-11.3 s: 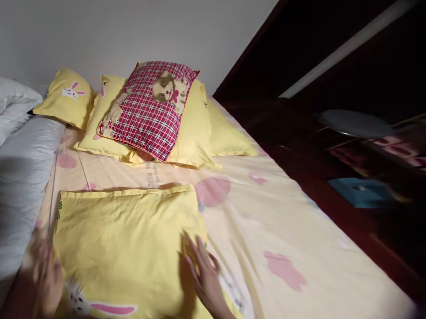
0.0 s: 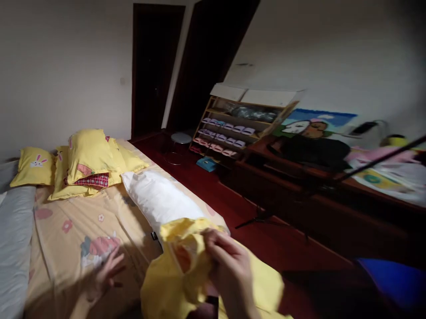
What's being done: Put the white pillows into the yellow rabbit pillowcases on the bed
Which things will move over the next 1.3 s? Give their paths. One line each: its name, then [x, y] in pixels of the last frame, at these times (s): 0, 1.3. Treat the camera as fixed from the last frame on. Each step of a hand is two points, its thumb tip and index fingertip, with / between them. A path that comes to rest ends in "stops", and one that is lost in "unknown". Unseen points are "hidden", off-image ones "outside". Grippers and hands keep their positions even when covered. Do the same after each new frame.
empty yellow rabbit pillowcase: [196, 270] [83, 288]
left hand: [116, 285]/[119, 252] [66, 296]/[76, 298]
right hand: [209, 241]/[215, 255] [97, 257]/[84, 230]

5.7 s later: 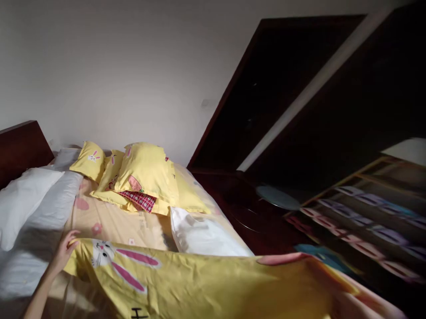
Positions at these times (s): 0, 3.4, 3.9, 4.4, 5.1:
empty yellow rabbit pillowcase: [200, 285] [130, 245] [125, 248] [124, 262] [124, 273]
left hand: [80, 240]/[80, 237] [112, 236]/[116, 226] [94, 231]/[94, 222] unknown

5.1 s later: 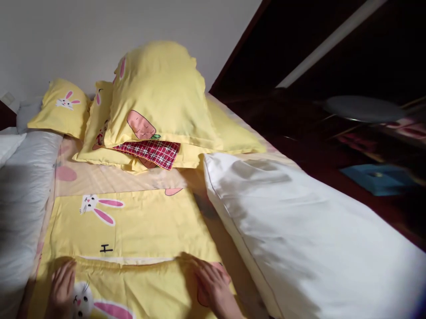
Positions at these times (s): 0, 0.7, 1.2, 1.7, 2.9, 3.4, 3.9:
empty yellow rabbit pillowcase: [133, 257] [130, 265] [133, 263] [127, 264] [128, 265] [125, 265] [127, 268]
left hand: [73, 270]/[77, 257] [90, 263]/[92, 260] [114, 290]/[114, 271] [63, 296]/[54, 279] outside/[35, 302] [101, 264]/[107, 254] [100, 292]/[104, 293]
right hand: [195, 269]/[187, 258] [164, 266]/[161, 268] [123, 293]/[117, 273] [179, 297]/[182, 276] outside/[229, 316] [148, 269]/[141, 255] [142, 298]/[140, 290]

